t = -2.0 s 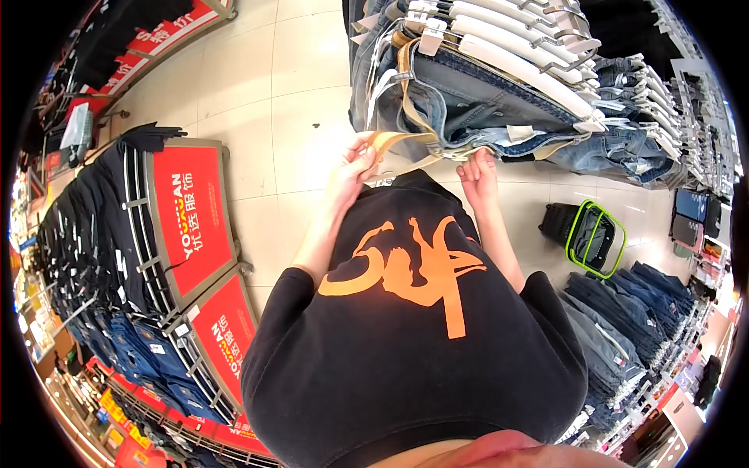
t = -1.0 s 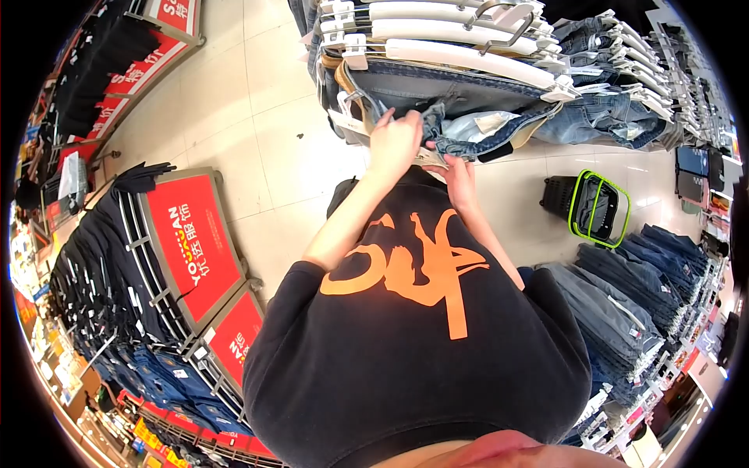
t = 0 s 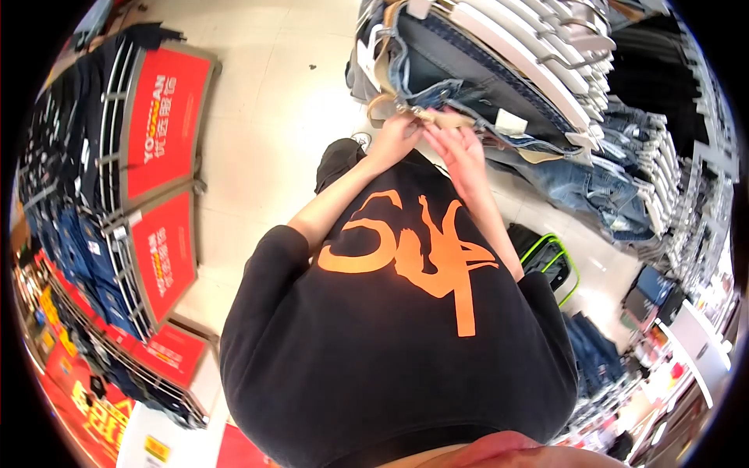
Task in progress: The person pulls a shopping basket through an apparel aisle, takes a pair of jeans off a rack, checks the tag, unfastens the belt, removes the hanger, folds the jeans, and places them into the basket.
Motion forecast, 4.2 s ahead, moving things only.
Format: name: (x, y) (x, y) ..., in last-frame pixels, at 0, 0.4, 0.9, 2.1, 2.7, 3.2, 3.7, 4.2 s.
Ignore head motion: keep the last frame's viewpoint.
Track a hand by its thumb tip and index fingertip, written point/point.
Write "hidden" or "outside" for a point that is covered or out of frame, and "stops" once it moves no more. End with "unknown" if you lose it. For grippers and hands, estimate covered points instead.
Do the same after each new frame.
blue jeans with tan belt: (456, 105) (440, 96) (436, 112) (451, 133) (453, 122) (454, 113) (460, 109) (466, 109)
left hand: (422, 130)/(423, 119) (446, 108)/(446, 103) (437, 120)/(437, 114) (450, 152)/(448, 155) (428, 145)/(419, 144) (433, 150)/(426, 153) (433, 147)/(431, 153) (438, 119)/(438, 131)
right hand: (446, 130)/(445, 112) (459, 110)/(468, 98) (449, 119)/(453, 104) (453, 155)/(461, 146) (457, 154)/(465, 143) (449, 186)/(459, 183) (431, 157)/(444, 154) (426, 148)/(436, 152)

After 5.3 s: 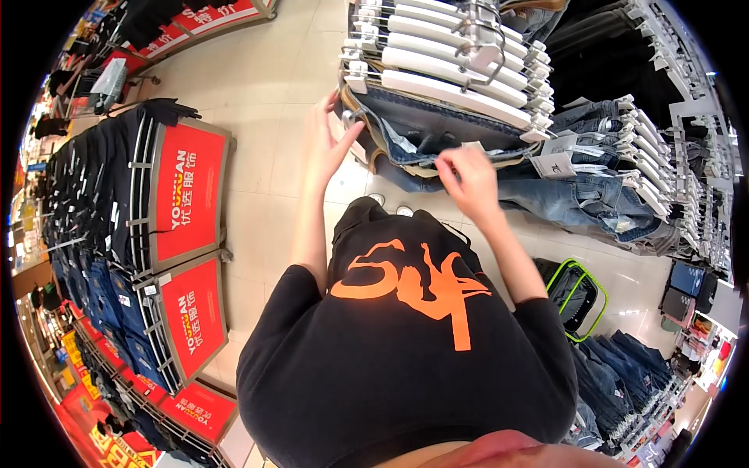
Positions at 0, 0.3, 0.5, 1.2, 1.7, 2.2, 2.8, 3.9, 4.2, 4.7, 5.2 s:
blue jeans with tan belt: (427, 143) (404, 143) (396, 140) (387, 149) (381, 153) (375, 142) (374, 156) (505, 320) (519, 363) (563, 375) (583, 376)
left hand: (360, 124)/(335, 96) (365, 94)/(357, 86) (366, 86)/(359, 80) (348, 114)/(348, 113) (326, 116)/(325, 120) (320, 110)/(321, 116) (352, 150)/(346, 147) (508, 304)/(515, 303) (520, 333)/(530, 330) (612, 329)/(612, 329) (635, 341)/(630, 346)
right hand: (436, 165)/(445, 162) (360, 83)/(381, 66) (355, 72)/(380, 58) (323, 78)/(351, 66) (485, 143)/(504, 139) (476, 147)/(494, 144) (498, 153)/(517, 143) (542, 336)/(545, 331) (556, 394)/(557, 392) (577, 437)/(580, 436) (576, 433)/(583, 426)

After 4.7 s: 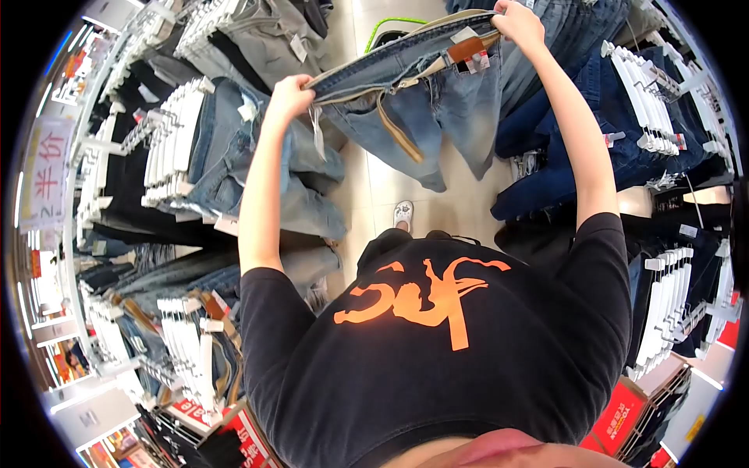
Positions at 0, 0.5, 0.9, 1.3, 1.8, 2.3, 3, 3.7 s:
blue jeans with tan belt: (421, 99) (395, 67) (370, 48) (355, 34) (366, 57) (378, 76) (394, 82) (336, 106)
left hand: (309, 93)/(315, 85) (294, 55)/(309, 50) (343, 79)/(344, 80) (370, 66)/(374, 64) (331, 121)/(340, 80) (344, 92)/(353, 87) (334, 113)/(362, 116) (280, 169)/(306, 106)
right hand: (502, 18)/(499, 14) (495, 26)/(478, 22) (367, 6)/(377, 16) outside/(358, 25) (401, 40)/(399, 49) (391, 39)/(383, 45) (459, 53)/(463, 39) (315, 134)/(297, 129)

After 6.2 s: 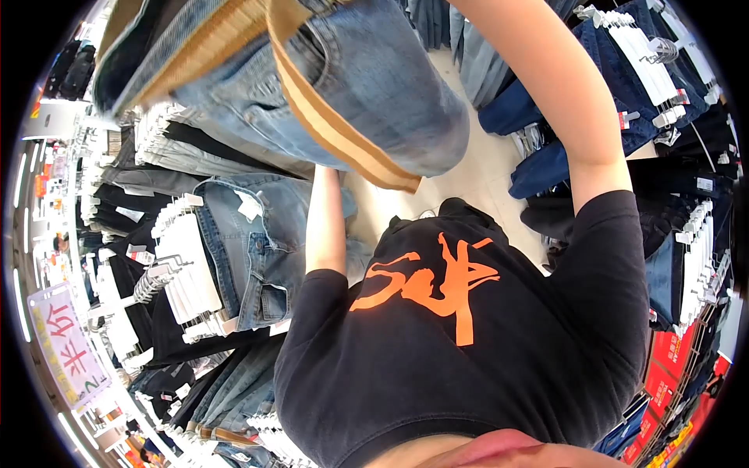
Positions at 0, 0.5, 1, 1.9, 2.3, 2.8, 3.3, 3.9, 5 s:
blue jeans with tan belt: hidden hidden hidden (402, 215) (384, 235) (364, 168) (396, 118) (388, 95) outside

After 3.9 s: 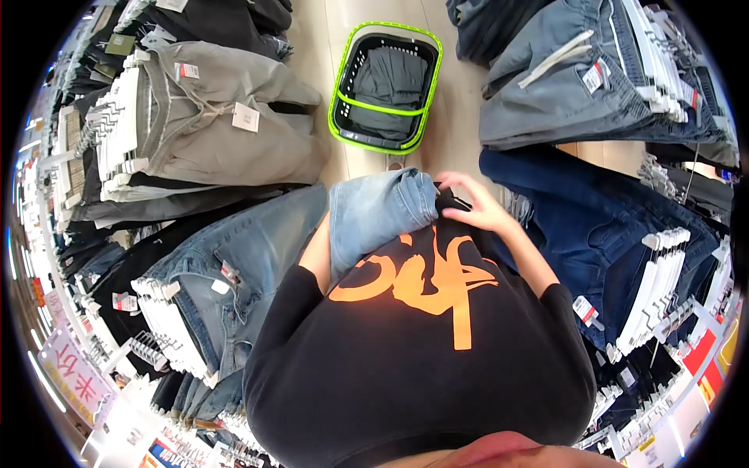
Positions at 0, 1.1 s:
blue jeans with tan belt: (377, 213) outside
left hand: (369, 181)/(380, 175) (330, 28)/(333, 11)
right hand: (442, 216)/(439, 188) outside

